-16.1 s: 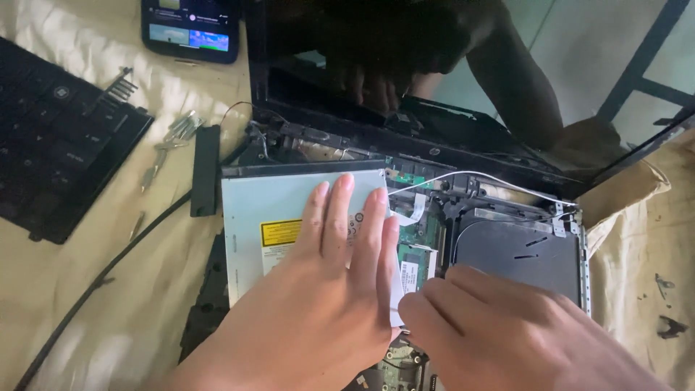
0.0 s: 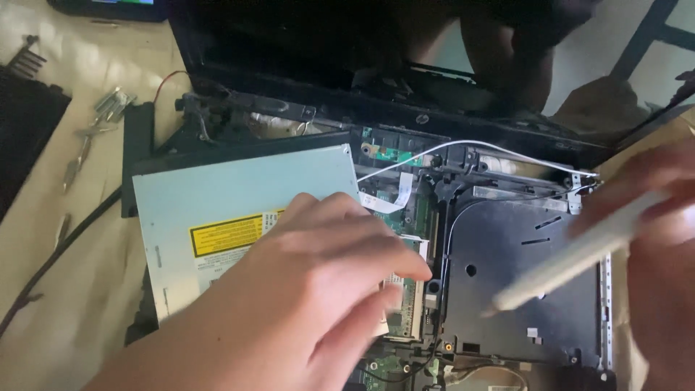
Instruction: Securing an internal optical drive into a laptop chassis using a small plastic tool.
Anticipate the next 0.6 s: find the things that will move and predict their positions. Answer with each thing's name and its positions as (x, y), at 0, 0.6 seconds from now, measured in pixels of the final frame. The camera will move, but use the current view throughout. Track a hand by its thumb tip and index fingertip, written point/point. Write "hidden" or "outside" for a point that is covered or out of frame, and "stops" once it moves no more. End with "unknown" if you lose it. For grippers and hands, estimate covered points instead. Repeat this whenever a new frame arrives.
white pen-shaped screwdriver: (576, 256) (496, 303)
left hand: (393, 299)/(421, 287) (408, 319)/(409, 306)
right hand: (621, 212)/(623, 175) (550, 303)/(514, 263)

